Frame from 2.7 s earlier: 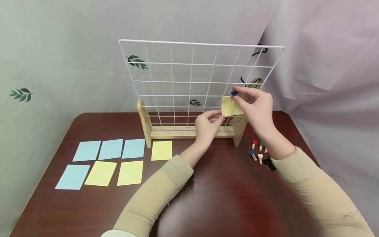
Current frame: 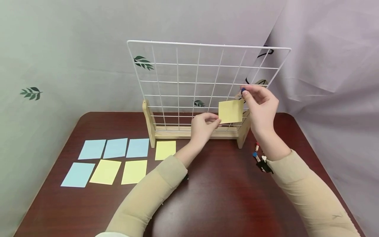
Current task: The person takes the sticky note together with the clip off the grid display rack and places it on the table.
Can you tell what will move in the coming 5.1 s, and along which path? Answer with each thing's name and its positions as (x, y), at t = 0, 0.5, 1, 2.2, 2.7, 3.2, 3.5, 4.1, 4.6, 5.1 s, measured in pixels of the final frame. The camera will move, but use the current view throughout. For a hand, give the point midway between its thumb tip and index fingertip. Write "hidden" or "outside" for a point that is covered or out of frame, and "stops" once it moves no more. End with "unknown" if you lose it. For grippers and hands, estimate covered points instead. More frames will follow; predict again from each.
yellow sticky note: (230, 111) (224, 113) (218, 118) (201, 129) (192, 135) (184, 144) (180, 149) (171, 161) (166, 169) (164, 173)
wooden clip with dark blue heart: (241, 93) (239, 97) (240, 104) (237, 120) (237, 129) (239, 135) (242, 138) (250, 143) (256, 148) (267, 152)
left hand: (219, 119) (212, 121) (206, 125) (189, 137) (180, 144) (170, 153) (166, 158) (156, 170) (150, 179) (148, 183)
right hand: (242, 87) (240, 93) (241, 99) (238, 116) (237, 126) (240, 132) (243, 135) (250, 140) (256, 146) (267, 150)

